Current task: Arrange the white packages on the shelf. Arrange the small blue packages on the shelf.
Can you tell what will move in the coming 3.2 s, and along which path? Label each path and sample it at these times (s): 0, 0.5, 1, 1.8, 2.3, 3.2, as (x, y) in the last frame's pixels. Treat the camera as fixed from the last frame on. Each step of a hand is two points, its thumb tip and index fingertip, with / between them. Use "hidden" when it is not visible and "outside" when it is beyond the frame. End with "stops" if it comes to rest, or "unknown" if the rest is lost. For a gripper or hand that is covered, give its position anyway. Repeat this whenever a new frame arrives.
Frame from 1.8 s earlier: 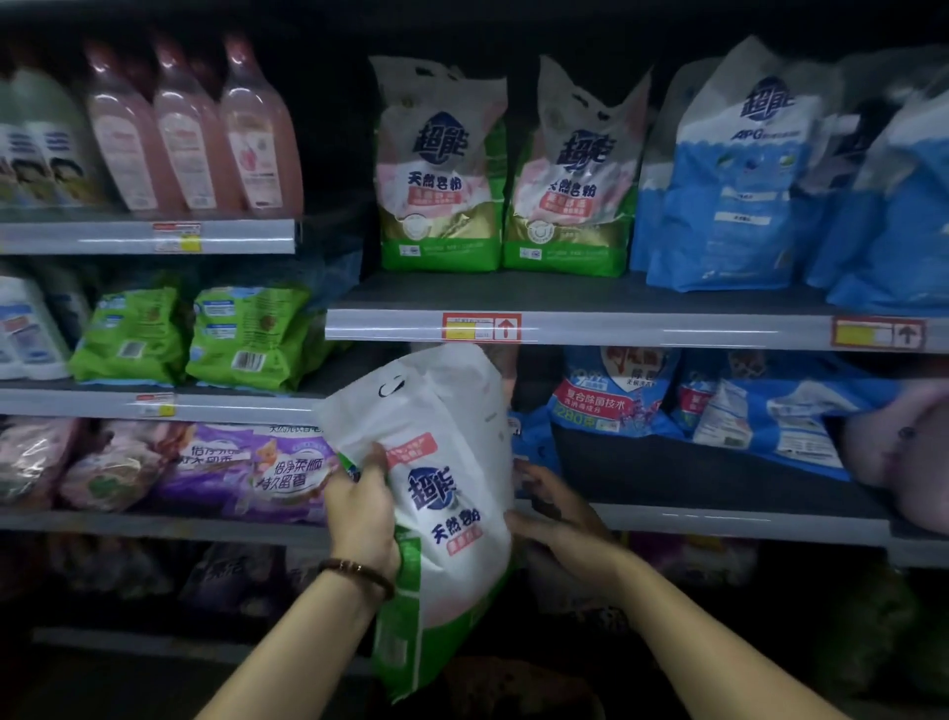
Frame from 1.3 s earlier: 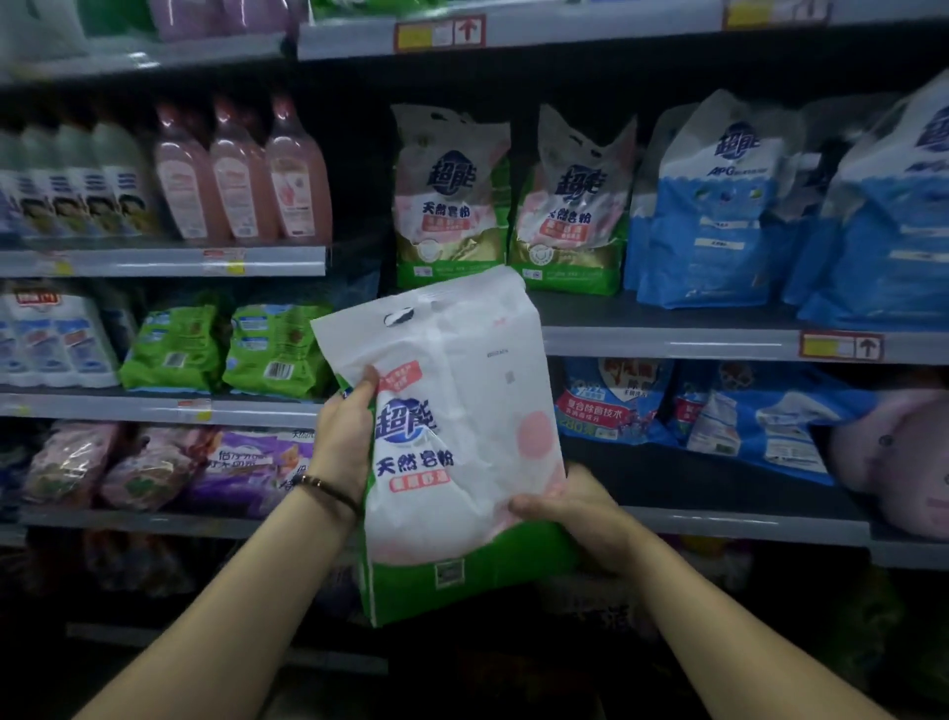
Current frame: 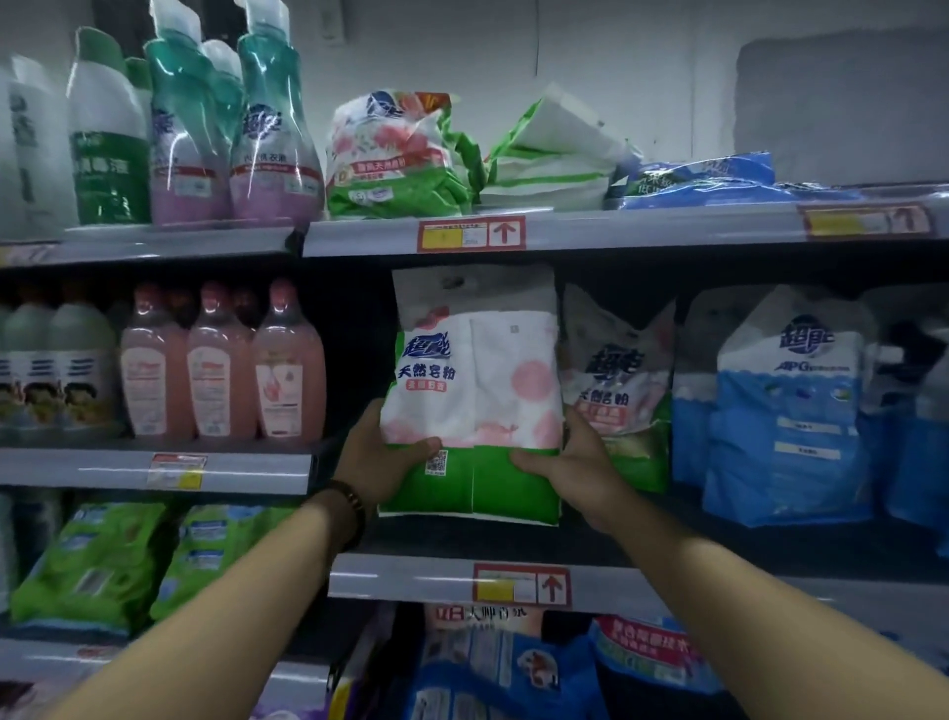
white and green soap powder bag: (474, 398) (460, 404) stops
small blue detergent bag: (501, 680) (501, 680) (501, 680) (509, 709) outside outside
left hand: (437, 446)/(409, 406) (427, 482)/(386, 463) outside outside/(434, 712) outside/(525, 719) outside/(633, 706)
right hand: (510, 460)/(534, 411) (486, 474)/(511, 441) (555, 701)/(562, 706) outside outside outside

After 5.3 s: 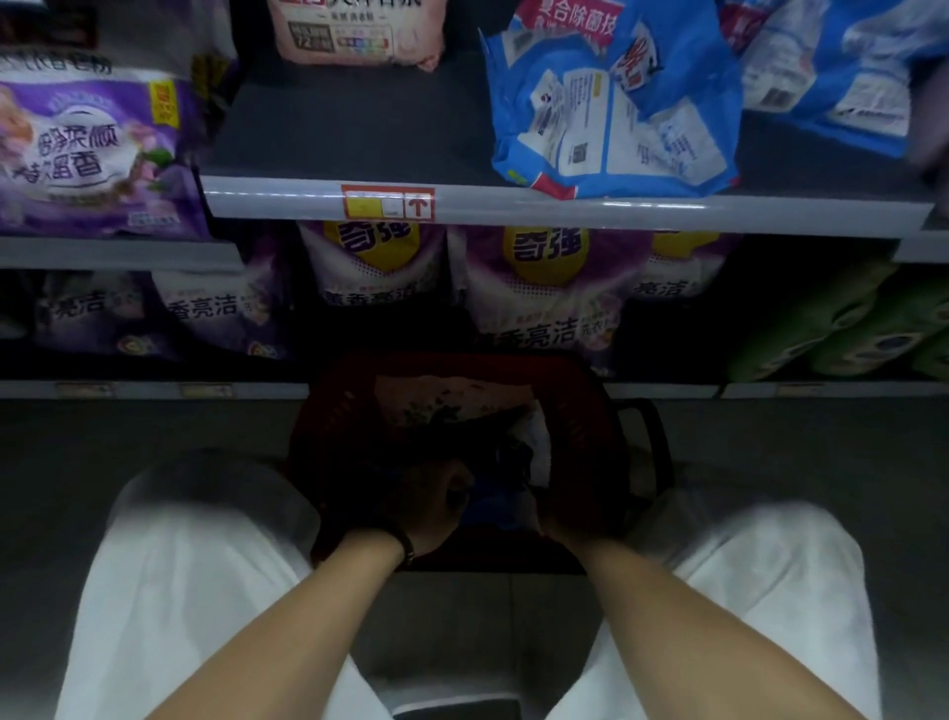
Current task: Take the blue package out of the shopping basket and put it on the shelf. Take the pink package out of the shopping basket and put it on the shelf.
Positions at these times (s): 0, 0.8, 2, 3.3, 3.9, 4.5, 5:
blue and white APG detergent pouch: (501, 482) (550, 450) (731, 63) outside outside stops
left hand: (460, 484)/(469, 481) (509, 524)/(493, 467) (906, 2)/(704, 25) unknown
right hand: (534, 490)/(548, 483) (582, 421)/(584, 454) outside outside outside (595, 241)/(593, 274) (492, 444)/(486, 452)

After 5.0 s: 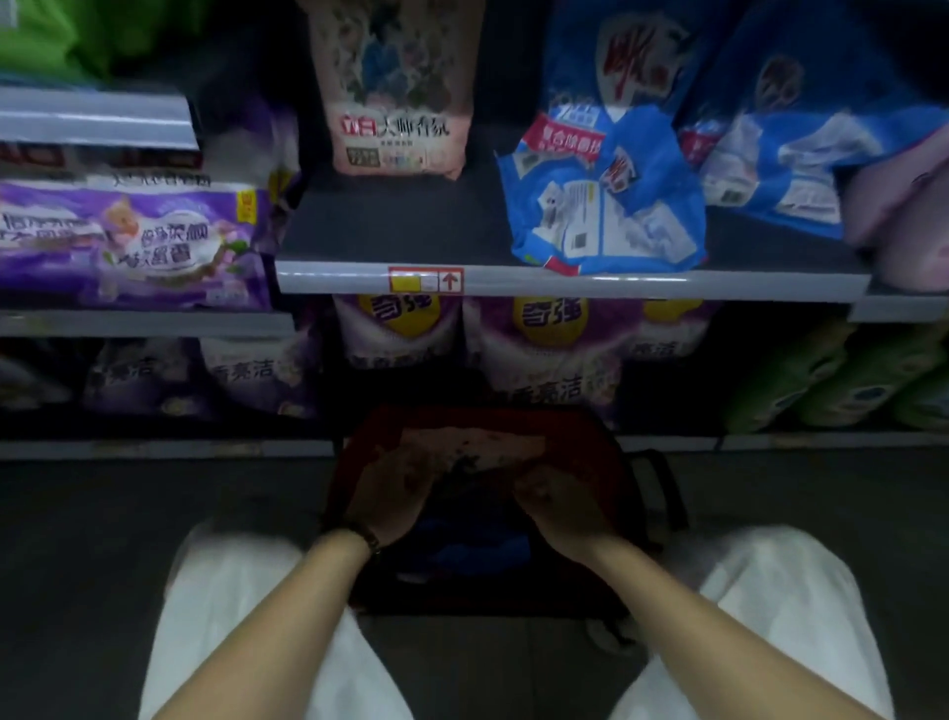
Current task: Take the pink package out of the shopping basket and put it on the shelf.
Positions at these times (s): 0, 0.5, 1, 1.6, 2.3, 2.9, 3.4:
pink detergent bag: (474, 463) (466, 450) (455, 463) (485, 471) (469, 426) (410, 295) (401, 168)
left hand: (435, 457)/(438, 470) (447, 467)/(450, 459) (444, 473)/(446, 479) (482, 512)/(472, 503) (501, 470)/(477, 431) (453, 331)/(465, 338) (376, 205)/(381, 200)
right hand: (518, 483)/(513, 491) (508, 446)/(508, 413) (497, 456)/(501, 450) (488, 423)/(510, 444) (474, 332)/(447, 358) (513, 393)/(504, 359) (476, 210)/(488, 180)

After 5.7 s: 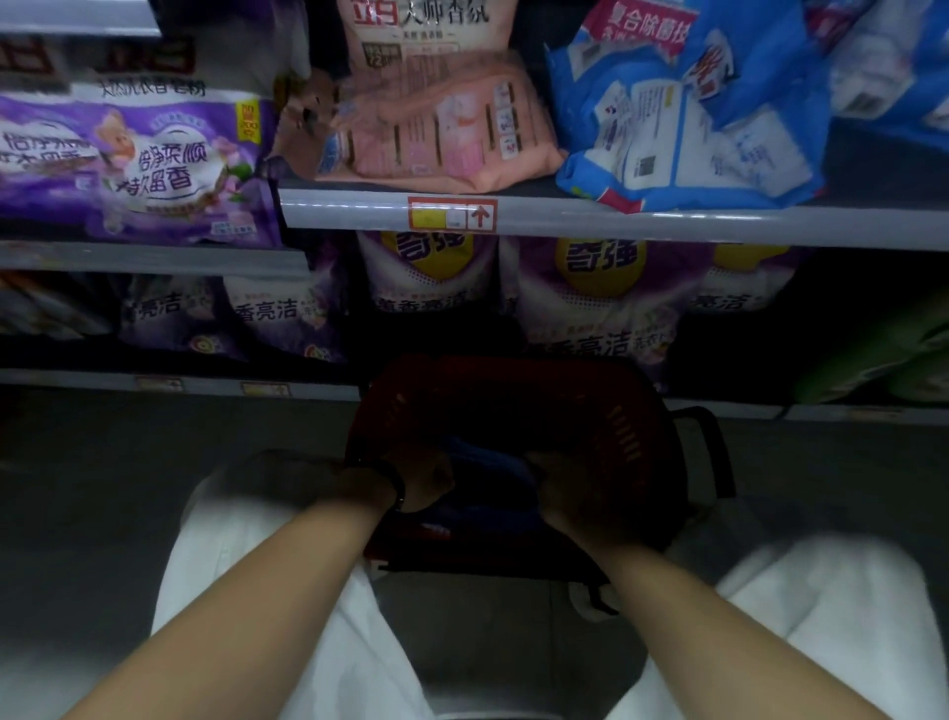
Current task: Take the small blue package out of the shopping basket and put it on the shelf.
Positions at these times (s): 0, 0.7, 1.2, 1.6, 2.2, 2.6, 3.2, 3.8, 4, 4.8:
small blue detergent bag: (489, 478) (526, 440) (557, 356) (501, 378) (474, 384) (554, 318) outside (694, 75) stops
left hand: (448, 476)/(439, 485) (480, 482)/(476, 472) (409, 432)/(470, 474) (476, 400)/(561, 378) unknown
right hand: (535, 466)/(525, 476) (627, 402)/(626, 436) (769, 283)/(731, 310) (693, 347)/(678, 373) (722, 452)/(778, 456) (788, 411)/(747, 403) (922, 12)/(924, 47) (658, 290)/(656, 279) (547, 426)/(545, 427) (534, 507)/(530, 490)

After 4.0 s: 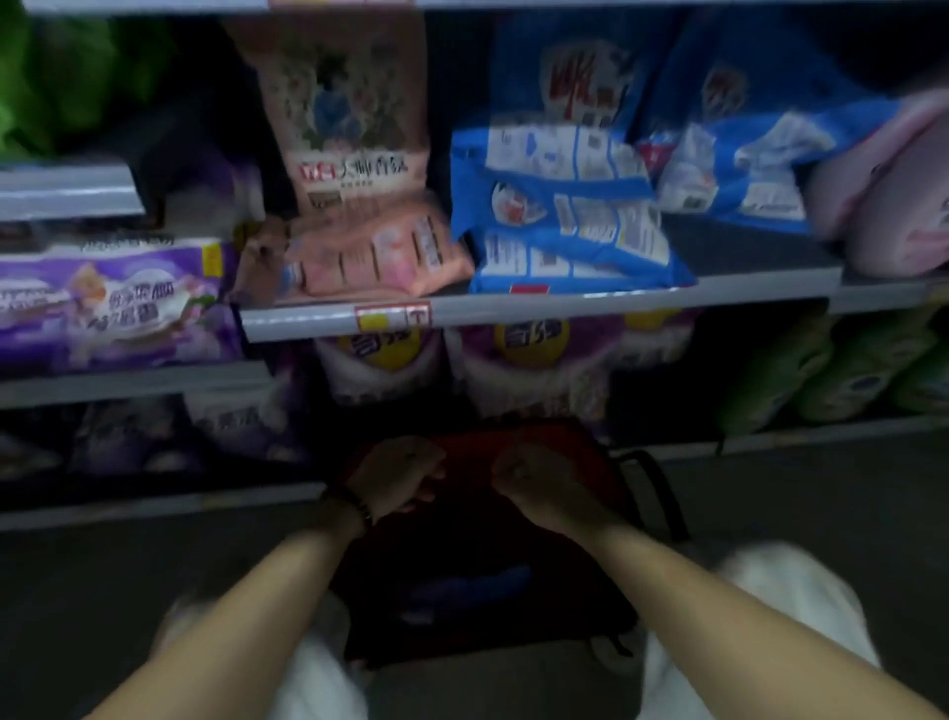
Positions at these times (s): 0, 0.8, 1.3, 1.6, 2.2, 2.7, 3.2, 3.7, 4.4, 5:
small blue detergent bag: (467, 594) (450, 590) (476, 561) (506, 541) (494, 484) (513, 445) (601, 233) (580, 148) (561, 196) (563, 198)
left hand: (439, 451)/(445, 459) (435, 543)/(436, 551) (433, 556)/(408, 492) (450, 525)/(444, 509) (479, 418)/(474, 416) (444, 472)/(432, 493) (466, 302)/(486, 299) (538, 123)/(478, 134) (661, 198)/(654, 186) (653, 209)/(650, 190)
right hand: (499, 485)/(497, 486) (505, 571)/(500, 556) (507, 528)/(510, 540) (558, 502)/(541, 484) (460, 563)/(485, 550) (549, 449)/(529, 450) (636, 274)/(607, 277) (636, 181)/(628, 193) (756, 166)/(757, 195) (677, 165)/(712, 146)

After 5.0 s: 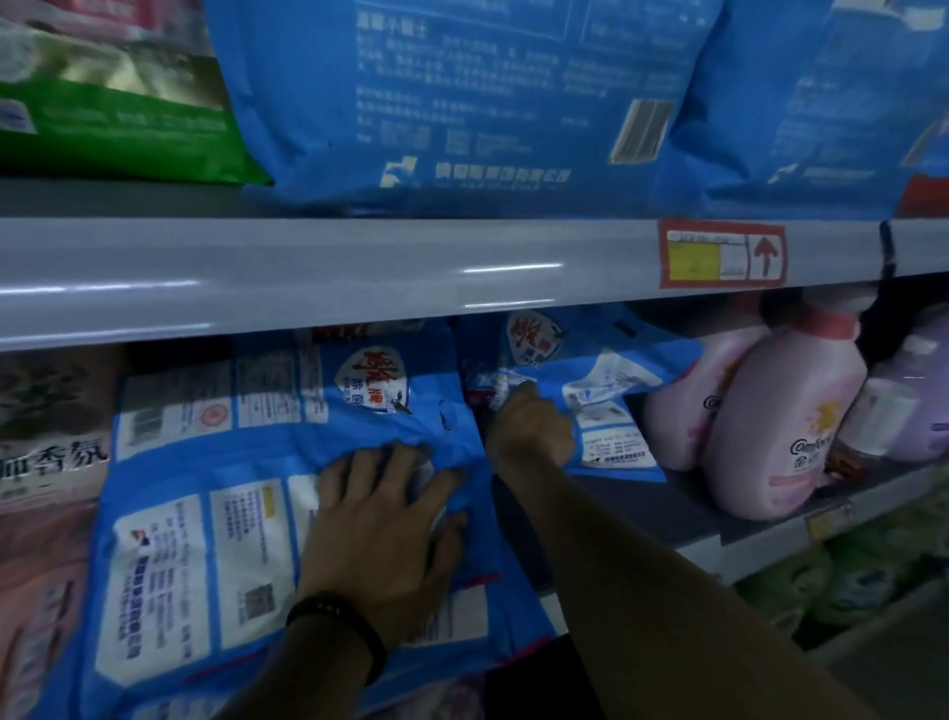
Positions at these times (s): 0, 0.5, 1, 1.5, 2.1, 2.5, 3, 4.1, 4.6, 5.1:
small blue detergent bag: (282, 557) (281, 557) (279, 563) (283, 564) (277, 565) (275, 554) (275, 561) (282, 552) (327, 547) (339, 546)
small blue detergent bag: (593, 408) (565, 412) (544, 458) (591, 425) (657, 414) (574, 406) (544, 388) (556, 386) stops
left hand: (458, 518)/(455, 478) (456, 517)/(451, 479) (457, 517)/(452, 475) (458, 516)/(453, 474) (456, 517)/(453, 477) (456, 518)/(451, 477) (457, 517)/(452, 476) (448, 511)/(450, 475) (352, 644)/(293, 487) (185, 683)/(254, 546)
right hand: (499, 415)/(535, 388) (534, 454)/(532, 461) (501, 492)/(586, 463) (613, 440)/(608, 448) (613, 454)/(671, 429) (595, 430)/(620, 418) (590, 414)/(609, 386) (471, 512)/(476, 523) (487, 505)/(490, 531) (423, 584)/(416, 561)

